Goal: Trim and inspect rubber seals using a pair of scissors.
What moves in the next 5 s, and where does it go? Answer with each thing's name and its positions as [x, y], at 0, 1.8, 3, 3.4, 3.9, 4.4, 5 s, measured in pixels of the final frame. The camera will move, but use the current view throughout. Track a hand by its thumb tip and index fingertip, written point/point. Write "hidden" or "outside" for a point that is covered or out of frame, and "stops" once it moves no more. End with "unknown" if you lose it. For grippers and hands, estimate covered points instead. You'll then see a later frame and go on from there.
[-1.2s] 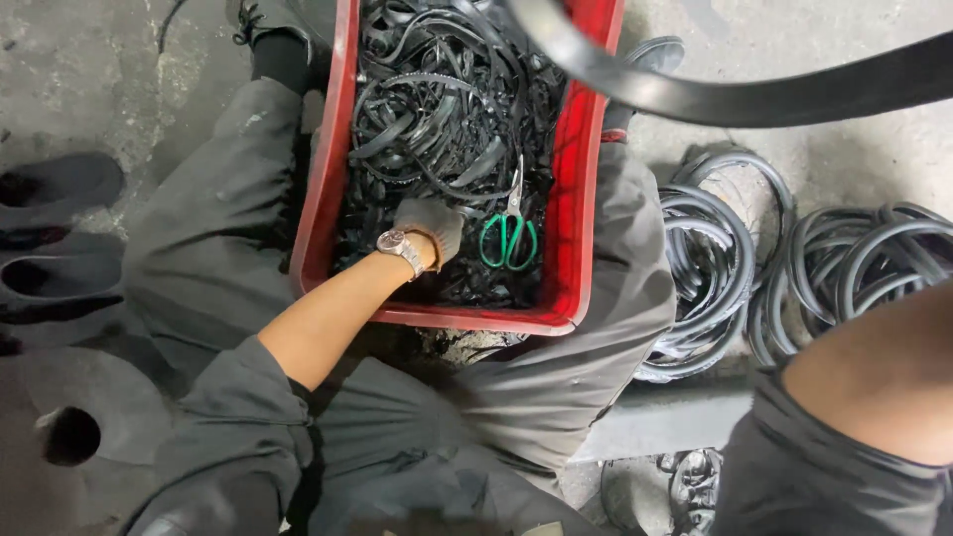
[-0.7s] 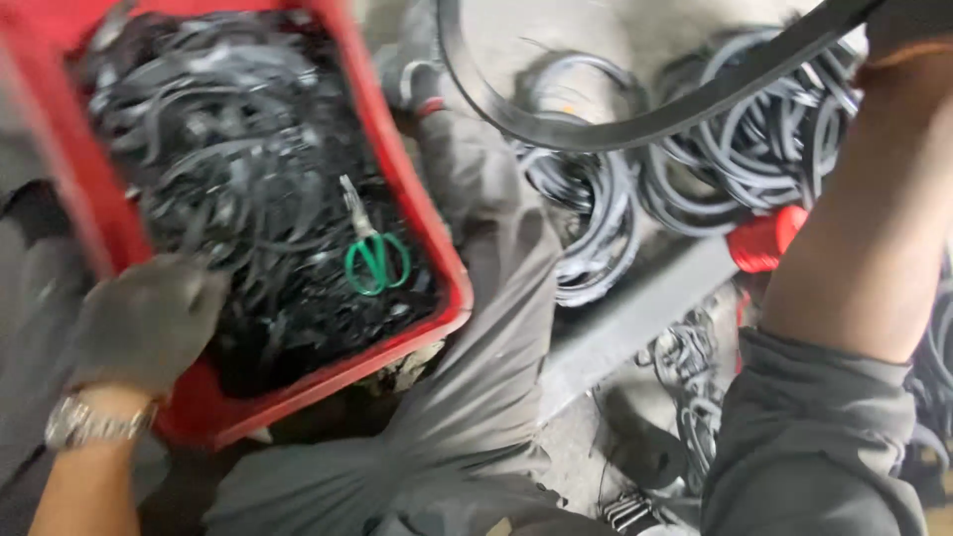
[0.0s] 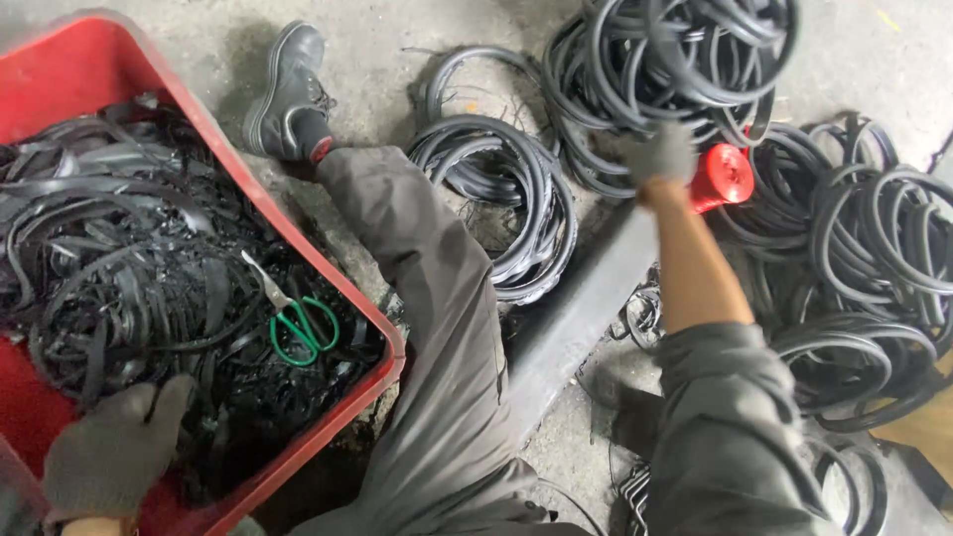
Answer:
black rubber ring seal with ragged edges: hidden hidden [125, 412] [139, 329] [208, 302] [201, 296] [188, 317]
left hand: [176, 399]/[149, 430] [238, 367]/[228, 349] outside/[28, 449] outside [250, 327]/[256, 315] [295, 329]/[341, 309] [282, 331]/[332, 329]

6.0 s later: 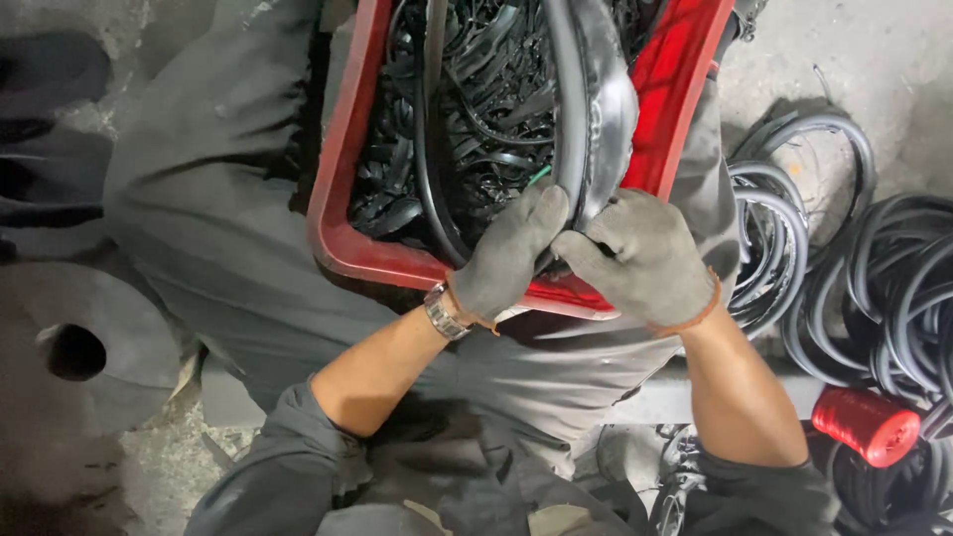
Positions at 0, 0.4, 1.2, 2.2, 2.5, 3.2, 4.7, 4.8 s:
black rubber ring seal with ragged edges: [518, 119] [530, 129] [539, 146] [548, 122] [628, 49] [590, 123] outside [622, 17]
left hand: [554, 189]/[593, 197] [564, 219]/[592, 256] [546, 291]/[568, 315] [639, 189]/[648, 132] [705, 203]/[701, 121] [561, 311]/[539, 301] [764, 169]/[720, 103] [654, 196]/[632, 109]
right hand: [561, 241]/[596, 252] [668, 200]/[672, 230] outside outside/[707, 44] [741, 27]/[772, 82] outside outside/[848, 74] [663, 60]/[700, 144]

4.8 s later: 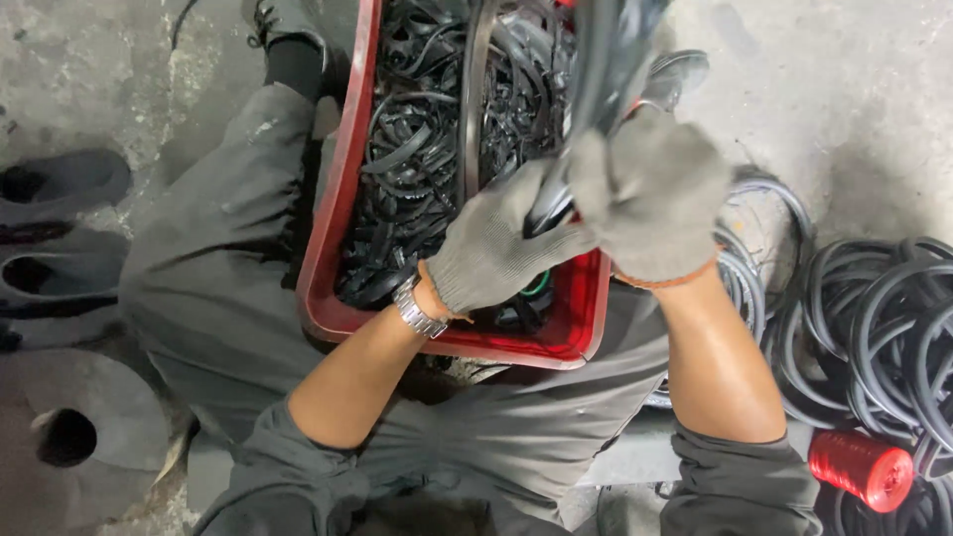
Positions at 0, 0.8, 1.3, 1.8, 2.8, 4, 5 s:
black rubber ring seal with ragged edges: [548, 104] [526, 153] [528, 157] [513, 162] [493, 126] [436, 175] [540, 161]
green-handled scissors: [536, 280] [536, 280] [536, 280] [536, 280] hidden [530, 241] [531, 233]
left hand: [593, 238]/[569, 170] [504, 326]/[491, 311] [509, 328]/[490, 310] [542, 312]/[517, 287] [547, 281]/[519, 243] [429, 300]/[472, 276] [530, 275]/[533, 270]

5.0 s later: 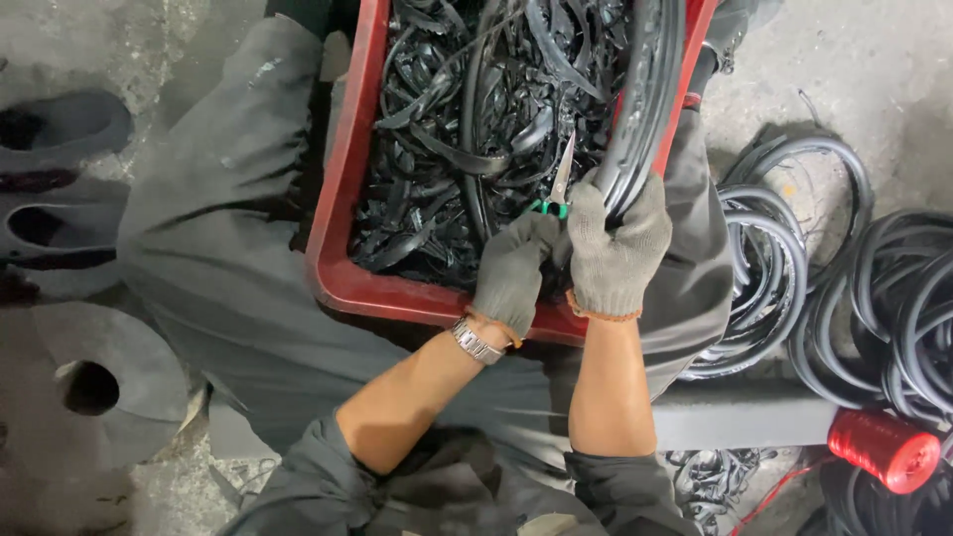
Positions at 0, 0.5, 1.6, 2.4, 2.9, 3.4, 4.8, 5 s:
black rubber ring seal with ragged edges: [573, 112] [619, 190] [722, 245] [649, 218] [668, 188] [623, 127] [484, 95] [497, 38]
green-handled scissors: [555, 201] [555, 201] [555, 201] [555, 201] [555, 201] [555, 201] [524, 179] [521, 171]
left hand: [554, 241]/[557, 235] outside/[365, 9] [535, 216]/[496, 206] [513, 48]/[486, 70] [513, 234]/[510, 222] [581, 165]/[593, 125] [455, 126]/[487, 123] [465, 122]/[494, 124]
right hand: [580, 183]/[597, 179] [782, 280]/[726, 285] [869, 300]/[814, 290] [822, 299]/[782, 276] [839, 276]/[750, 264] [732, 83]/[738, 15] [528, 206]/[552, 197] [514, 186]/[541, 189]

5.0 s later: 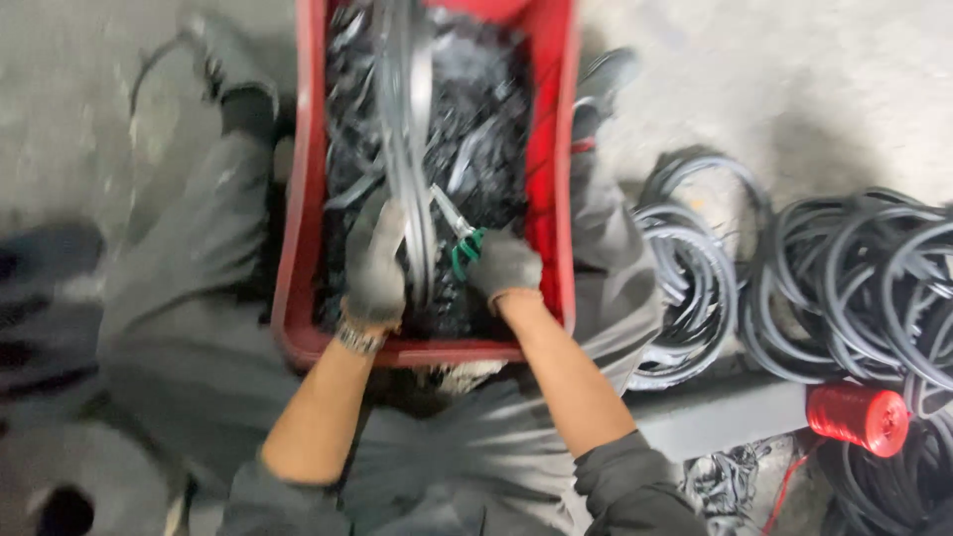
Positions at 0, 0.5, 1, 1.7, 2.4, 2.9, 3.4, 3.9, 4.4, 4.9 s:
black rubber ring seal with ragged edges: [405, 141] [413, 156] [450, 169] [452, 170] [471, 185] [474, 110] [472, 116] [476, 154] [490, 168] [500, 198]
green-handled scissors: [465, 238] [472, 239] [484, 238] [556, 268] [642, 308] [560, 269] [598, 283] [578, 333] [548, 306] [568, 376]
left hand: [392, 207]/[419, 204] [380, 116]/[417, 127] [442, 123]/[457, 129] [445, 102]/[455, 93] [451, 129]/[462, 116] [460, 50]/[472, 12] [457, 113]/[494, 70] [456, 113]/[510, 93] [493, 142]/[541, 162] [502, 144]/[572, 146]
right hand: [462, 252]/[487, 250] [471, 281]/[475, 268] [478, 265]/[483, 241] [549, 284]/[542, 274] [636, 339]/[650, 308] [559, 291]/[573, 269] [595, 309]/[612, 281] [579, 357]/[600, 336] [533, 329]/[566, 308] [553, 416]/[585, 381]

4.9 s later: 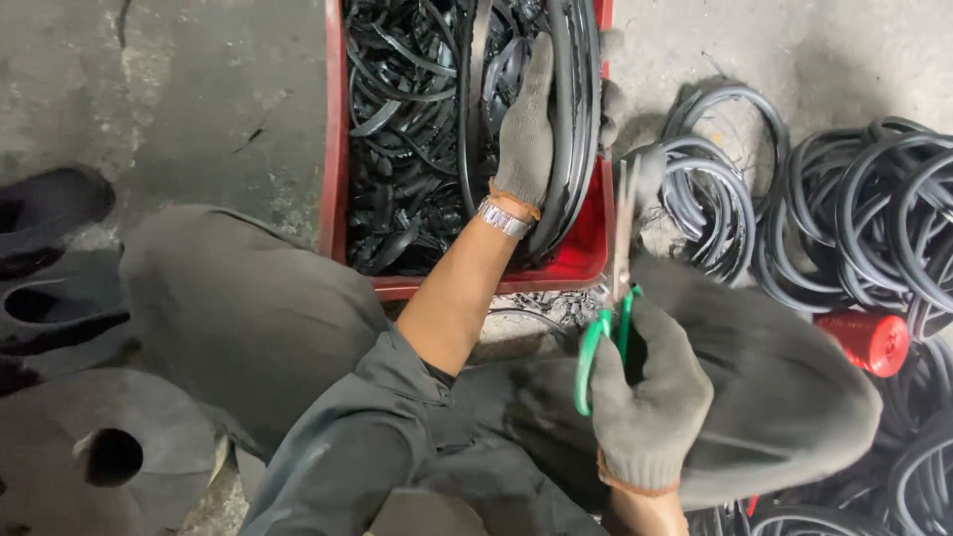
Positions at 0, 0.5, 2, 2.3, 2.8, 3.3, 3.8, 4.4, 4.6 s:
black rubber ring seal with ragged edges: [533, 112] [540, 106] [522, 115] [521, 118] [520, 119] [519, 122] [519, 124] [518, 126] [523, 118]
green-handled scissors: [615, 298] [601, 240] [588, 234] [589, 235] [590, 222] [589, 224] [590, 210] [591, 192] [595, 180]
left hand: [539, 44]/[614, 45] [562, 74]/[629, 75] [529, 64]/[594, 65] [529, 65]/[591, 61] [531, 76]/[596, 76] [532, 77]/[594, 77] [531, 77]/[590, 78] [532, 83]/[585, 89] [535, 80]/[593, 81]
right hand: [604, 337]/[634, 301] [576, 267]/[616, 245] [575, 258]/[605, 236] [573, 260]/[606, 239] [574, 246]/[606, 230] [574, 247]/[603, 230] [575, 233]/[607, 213] [580, 215]/[613, 193] [585, 203]/[613, 185]

